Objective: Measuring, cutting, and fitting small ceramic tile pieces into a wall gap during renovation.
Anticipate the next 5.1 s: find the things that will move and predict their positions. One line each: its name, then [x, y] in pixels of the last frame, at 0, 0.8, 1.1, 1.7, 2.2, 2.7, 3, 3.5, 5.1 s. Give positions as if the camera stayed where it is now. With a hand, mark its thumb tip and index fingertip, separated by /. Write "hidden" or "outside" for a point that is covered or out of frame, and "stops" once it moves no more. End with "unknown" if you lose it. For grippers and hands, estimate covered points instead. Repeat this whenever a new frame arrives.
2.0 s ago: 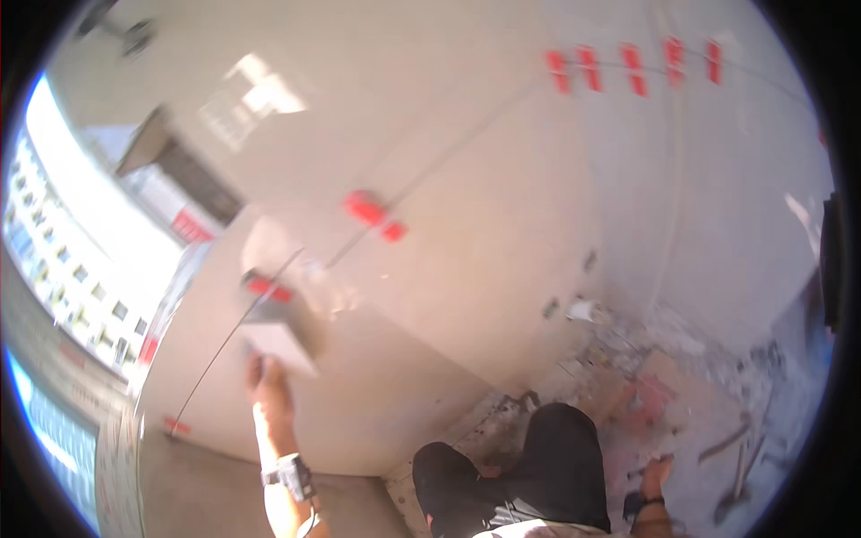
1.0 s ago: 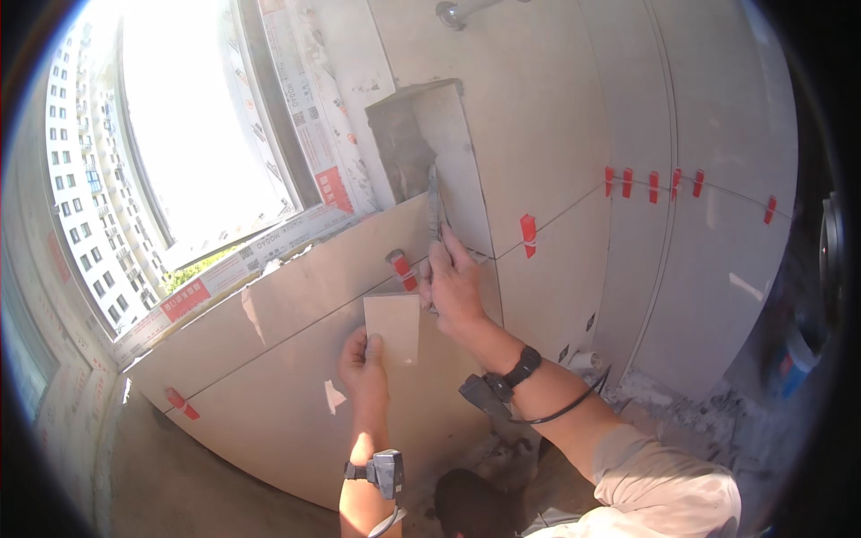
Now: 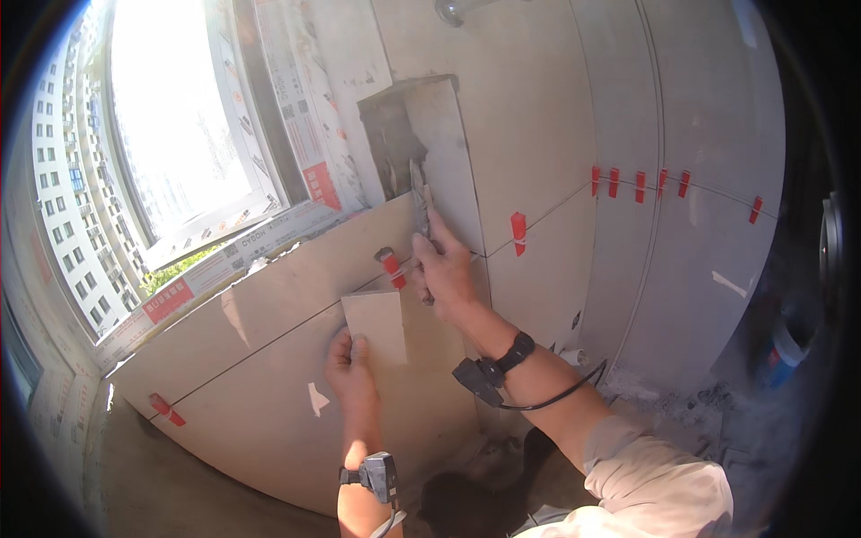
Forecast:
narrow mortar-covered trowel: [420, 213] [422, 209] [420, 209] [418, 200] [415, 226] [407, 215] [420, 236] [424, 234] [392, 165]
right hand: [416, 235]/[429, 202] [416, 236]/[430, 207] [416, 232]/[430, 201] [413, 230]/[428, 199] [418, 249]/[427, 216] [409, 229]/[412, 203] [426, 259]/[429, 232] [428, 256]/[427, 226] [396, 183]/[398, 149]

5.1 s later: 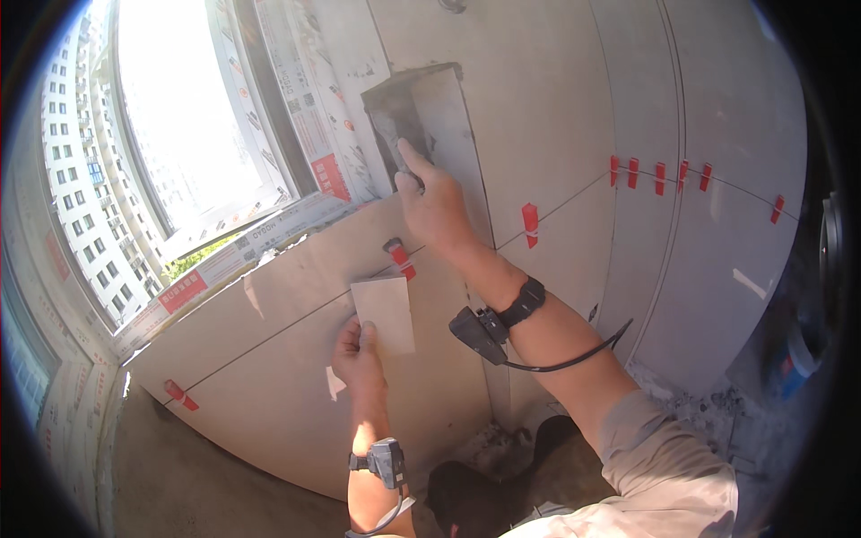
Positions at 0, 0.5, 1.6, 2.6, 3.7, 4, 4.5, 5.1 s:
small beige ceramic tile: [383, 313] [385, 314] [383, 316] [387, 315] [384, 313] [382, 314] [379, 314] [396, 269]
narrow mortar-covered trowel: [400, 156] [414, 153] [420, 127] [434, 129] [445, 176] [447, 186] [476, 195] hidden
left hand: [366, 319]/[365, 311] [369, 320]/[368, 311] [367, 322]/[367, 313] [370, 320]/[369, 311] [367, 318]/[366, 311] [365, 320]/[364, 312] [364, 320]/[360, 312] [382, 279]/[384, 264]
right hand: [404, 174]/[406, 139] [412, 168]/[423, 143] [430, 140]/[419, 100] [454, 145]/[434, 119] [460, 207]/[437, 172] [472, 207]/[449, 174] [507, 241]/[494, 203] [623, 489]/[629, 486]

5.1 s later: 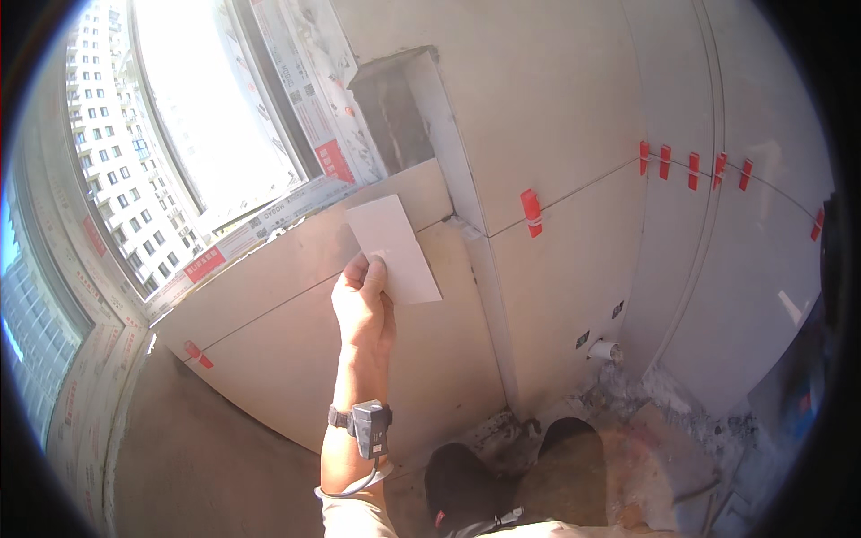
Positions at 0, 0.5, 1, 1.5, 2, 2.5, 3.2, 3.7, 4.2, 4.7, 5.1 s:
small beige ceramic tile: [394, 250] [392, 157] [381, 125] [382, 124] [379, 120] [388, 124] [396, 122] stops
left hand: [379, 259]/[383, 245] [379, 158]/[370, 159] [370, 131]/[358, 132] [369, 130]/[355, 132] [371, 127]/[361, 134] [376, 126]/[364, 134] [380, 127]/[368, 131] [376, 128]/[361, 130] [372, 127]/[357, 129] [377, 126]/[366, 129] [377, 127]/[366, 129]
right hand: [621, 501]/[627, 499] [615, 482]/[621, 480] [613, 475]/[619, 473] [613, 470]/[618, 468] [611, 468]/[617, 466] [617, 464]/[622, 462] [624, 471]/[629, 470] [619, 475]/[625, 474] [618, 475]/[624, 475] [623, 476]/[628, 476] [624, 486]/[629, 486]

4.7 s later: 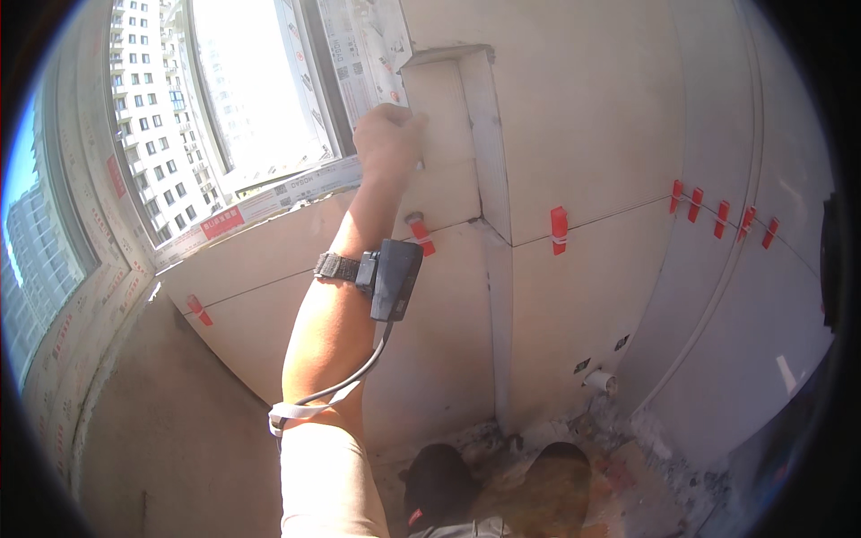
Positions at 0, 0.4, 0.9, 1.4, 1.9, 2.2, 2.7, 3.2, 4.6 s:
small beige ceramic tile: [439, 113] [439, 112] [439, 126] [435, 110] [435, 116] [423, 201] [708, 347] hidden hidden
left hand: [420, 116]/[408, 117] [420, 117]/[408, 117] [417, 108]/[403, 109] [416, 113]/[404, 116] [414, 124]/[407, 123] [401, 201]/[397, 196] [676, 315]/[676, 300] unknown
right hand: [592, 509]/[597, 510] [591, 519]/[596, 520] [578, 535]/[583, 535] [576, 531]/[583, 529] [588, 529]/[595, 526] outside unknown

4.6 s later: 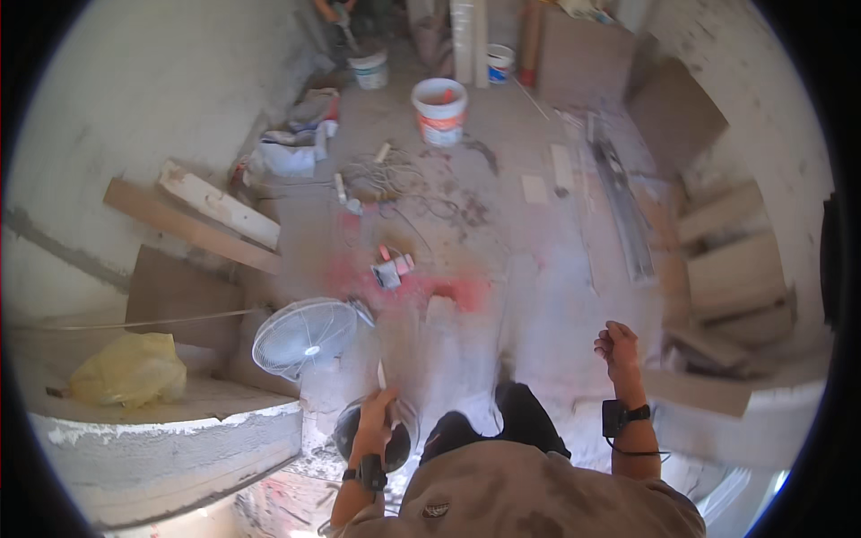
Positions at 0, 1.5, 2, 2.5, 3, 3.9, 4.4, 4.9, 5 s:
small beige ceramic tile: [383, 382] [440, 304] stops
red-handled electric tile saw: [393, 269] [393, 269] [400, 278] [411, 272] [418, 275] [417, 278] stops
left hand: [397, 386]/[398, 388] [448, 303]/[433, 312] stops
right hand: [611, 321]/[605, 321] [372, 242]/[385, 246] [385, 262]/[387, 266] [398, 262]/[405, 269] [406, 264]/[413, 270] [405, 268]/[413, 270] [405, 270]/[412, 272] stops

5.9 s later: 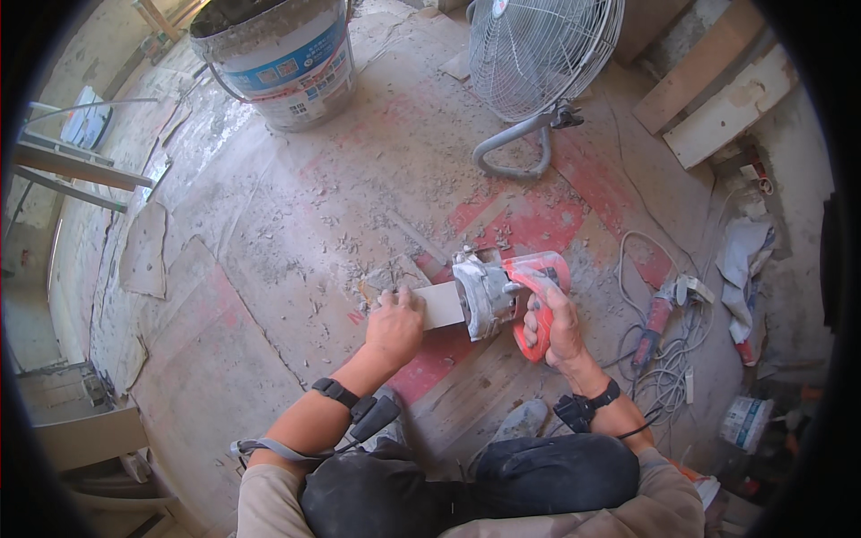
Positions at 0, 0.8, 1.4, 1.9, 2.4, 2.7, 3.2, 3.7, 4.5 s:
small beige ceramic tile: [435, 307] [434, 307] [436, 307] [436, 307] [435, 307] [434, 306] [437, 308] [434, 306] [407, 285]
red-handled electric tile saw: [507, 293] [505, 280] [504, 279] [507, 288] [509, 295] [510, 297] [504, 280] [507, 297] [543, 302]
left hand: [414, 327]/[415, 296] [415, 319]/[414, 299] [415, 325]/[416, 296] [416, 326]/[416, 296] [416, 327]/[415, 296] [414, 327]/[415, 296] [415, 326]/[416, 298] [416, 325]/[415, 296] [413, 293]/[384, 280]
right hand: [553, 282]/[530, 296] [550, 263]/[531, 281] [548, 258]/[527, 267] [553, 269]/[534, 286] [556, 281]/[530, 293] [557, 281]/[537, 300] [546, 260]/[530, 281] [553, 279]/[535, 298] [586, 294]/[555, 294]

